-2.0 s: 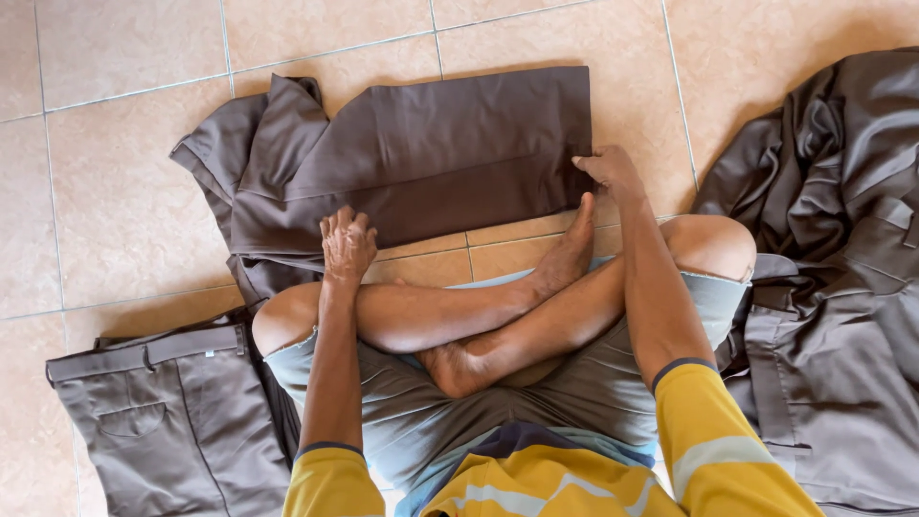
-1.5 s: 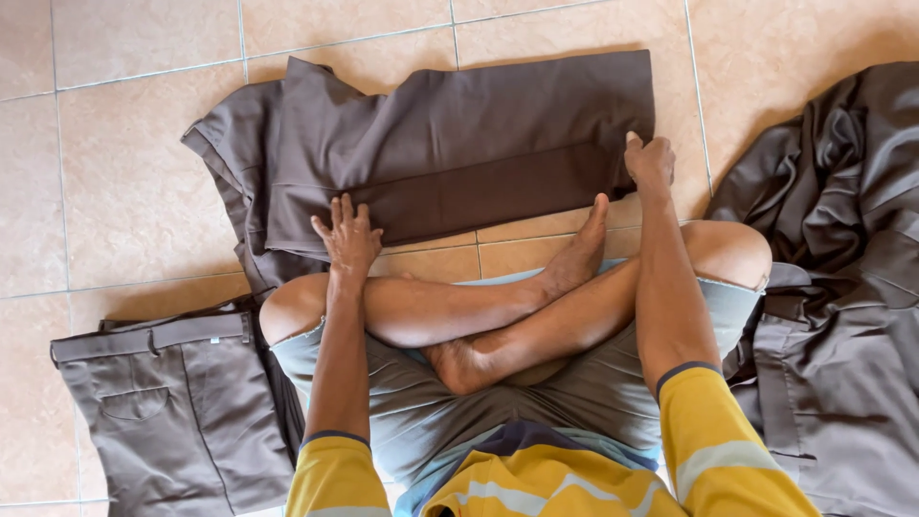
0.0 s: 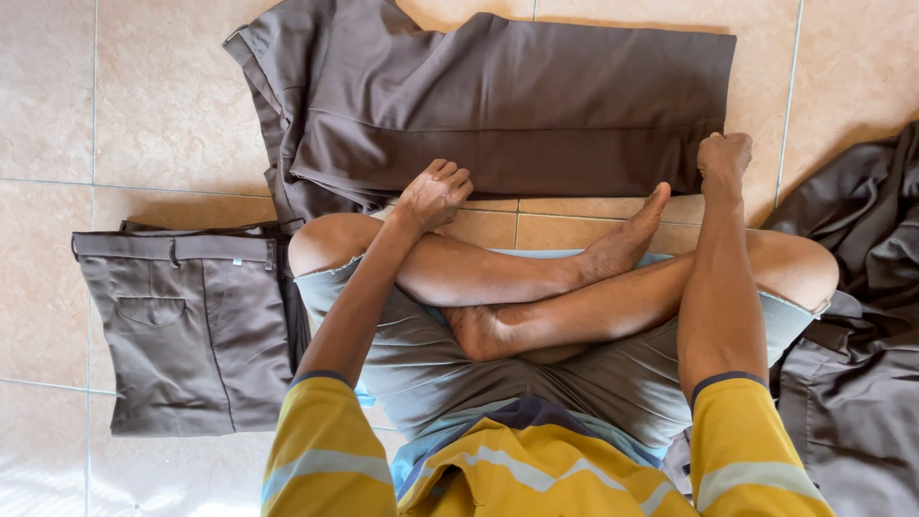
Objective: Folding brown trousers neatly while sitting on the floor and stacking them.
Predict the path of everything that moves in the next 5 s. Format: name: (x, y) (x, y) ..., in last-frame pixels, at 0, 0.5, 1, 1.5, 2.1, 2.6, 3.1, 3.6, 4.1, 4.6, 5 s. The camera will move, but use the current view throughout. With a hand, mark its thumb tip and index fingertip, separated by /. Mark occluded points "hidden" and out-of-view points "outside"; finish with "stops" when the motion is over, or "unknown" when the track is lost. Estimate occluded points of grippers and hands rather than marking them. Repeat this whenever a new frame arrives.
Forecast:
brown trousers: (467, 108) (451, 110) (455, 107) (495, 99) (455, 96) (470, 108) (477, 109) (466, 109) (455, 108) (487, 105) (488, 106)
left hand: (452, 201)/(461, 193) (458, 199)/(480, 180) (466, 206)/(478, 181) (469, 209)/(482, 181) (467, 210)/(480, 185) (470, 212)/(471, 184) (526, 163)/(513, 154) (485, 159)/(477, 153) (497, 166)/(476, 132) (545, 174)/(515, 134) (552, 176)/(527, 138)
right hand: (716, 140)/(709, 149) (671, 103)/(676, 101) (674, 127)/(695, 112) (713, 142)/(749, 121) (629, 103)/(638, 91) (685, 136)/(734, 110) (650, 139)/(664, 108) (668, 125)/(688, 123) (581, 148)/(595, 106) (588, 160)/(598, 124) (545, 172)/(559, 132)

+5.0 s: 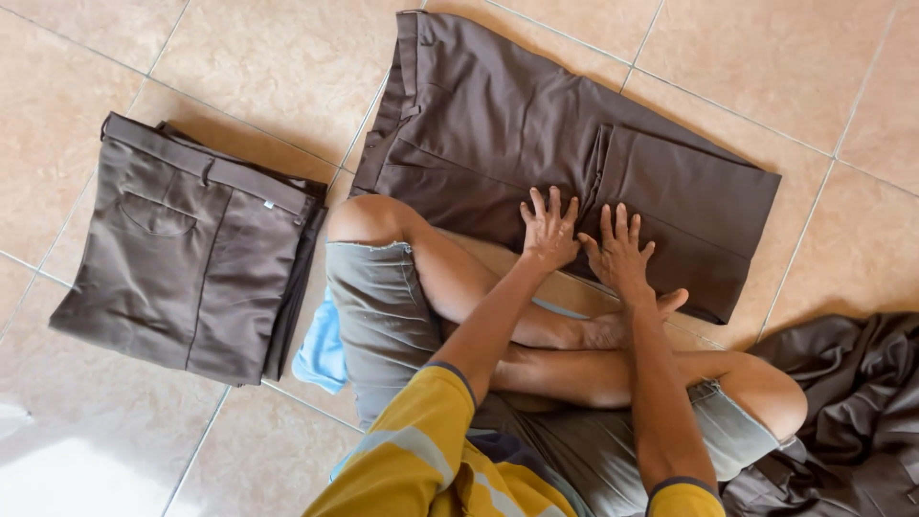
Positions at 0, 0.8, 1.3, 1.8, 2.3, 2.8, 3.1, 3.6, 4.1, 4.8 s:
brown trousers: (553, 161) (552, 160) (551, 163) (550, 161) (561, 170) (561, 170) (556, 164) (542, 158) (572, 179) (559, 173)
left hand: (583, 243)/(574, 201) (420, 122)/(421, 119) (404, 122)/(399, 125) (426, 103)/(419, 93) (492, 155)/(483, 143) (583, 214)/(570, 210) (575, 209)/(555, 196) (551, 208)/(532, 177) (575, 249)/(578, 228) (596, 271)/(606, 262)
right hand: (582, 237)/(605, 208) (571, 232)/(606, 208) (571, 231)/(607, 208) (575, 230)/(613, 207) (578, 235)/(613, 210) (626, 230)/(639, 213) (641, 250)/(671, 235) (694, 249)/(719, 260) (783, 246)/(791, 252) (725, 136)/(733, 134)

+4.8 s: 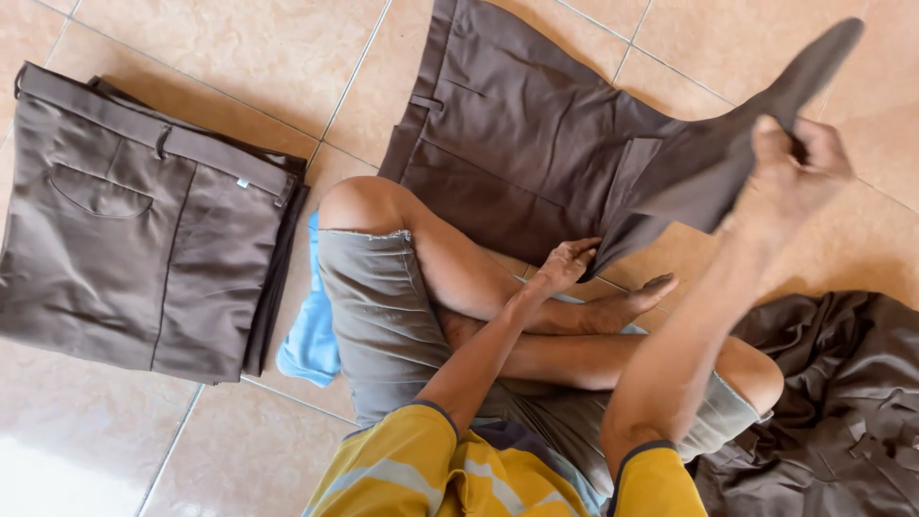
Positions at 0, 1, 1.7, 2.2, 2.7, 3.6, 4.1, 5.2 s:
brown trousers: (567, 151) (512, 130) (548, 134) (537, 134) (534, 132) (543, 133) (544, 38) (555, 122)
left hand: (591, 250)/(599, 240) (577, 241)/(575, 239) (469, 148)/(443, 143) (443, 138)/(426, 141) (433, 145)/(420, 147) (467, 111)/(453, 100) (594, 86)/(624, 52) (517, 221)/(513, 184)
right hand: (760, 122)/(768, 120) (597, 192)/(606, 199) (631, 198)/(628, 197) (616, 197)/(612, 198) (605, 184)/(630, 189) (596, 198)/(615, 183) (626, 201)/(591, 195) (597, 209)/(618, 209)

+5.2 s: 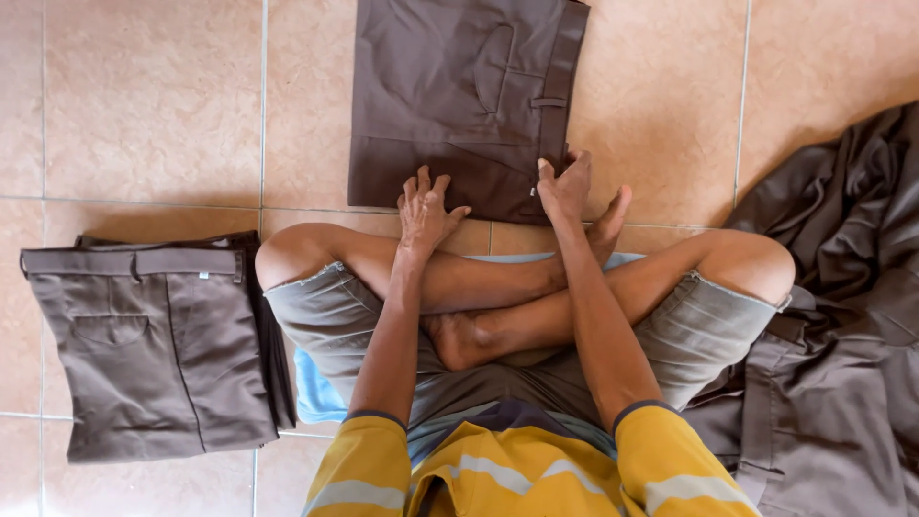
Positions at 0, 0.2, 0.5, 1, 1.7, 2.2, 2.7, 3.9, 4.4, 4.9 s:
brown trousers: (462, 103) (479, 102) (492, 107) (486, 98) (496, 92) (489, 107) (461, 115) stops
left hand: (466, 214)/(447, 180) (444, 187)/(435, 175) (424, 191)/(403, 176) (422, 175)/(396, 173) (416, 78)/(366, 46) (406, 163)/(378, 134) (431, 161)/(384, 130) (427, 158)/(380, 129) (430, 156)/(382, 124) (393, 143)/(364, 129)
right hand: (548, 165)/(570, 155) (571, 162)/(596, 139) (559, 154)/(569, 124) (447, 228)/(458, 182) (448, 222)/(454, 177) (459, 219)/(457, 198) (560, 154)/(582, 150) (545, 148)/(571, 142) (545, 150)/(568, 145) (554, 133)/(572, 140)

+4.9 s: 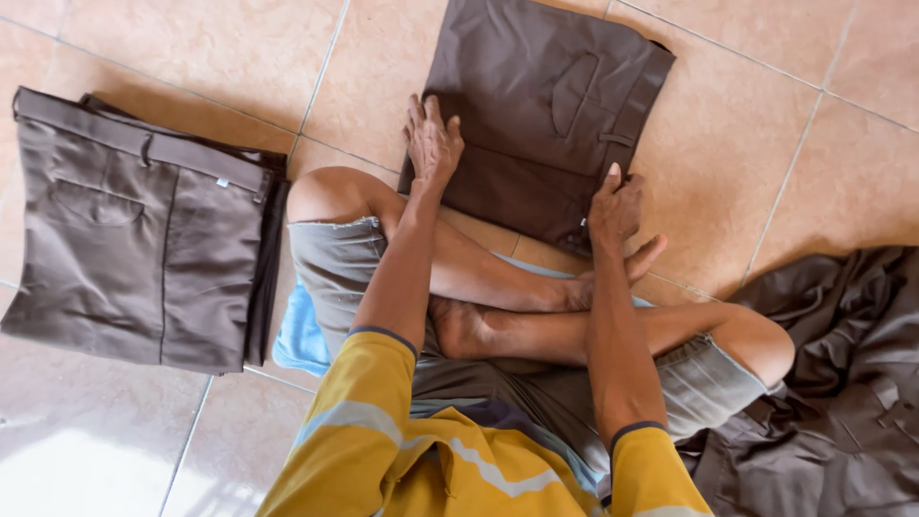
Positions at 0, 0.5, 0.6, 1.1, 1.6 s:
brown trousers: (538, 122) (541, 121) (542, 120) (541, 127) (353, 118)
left hand: (458, 123)/(434, 99) (445, 122)/(415, 111) (445, 121)/(416, 111) (438, 126)/(425, 107) (204, 148)/(213, 148)
right hand: (615, 168)/(627, 180) (608, 164)/(629, 180) (603, 164)/(628, 180) (612, 160)/(628, 157) (465, 67)/(471, 57)

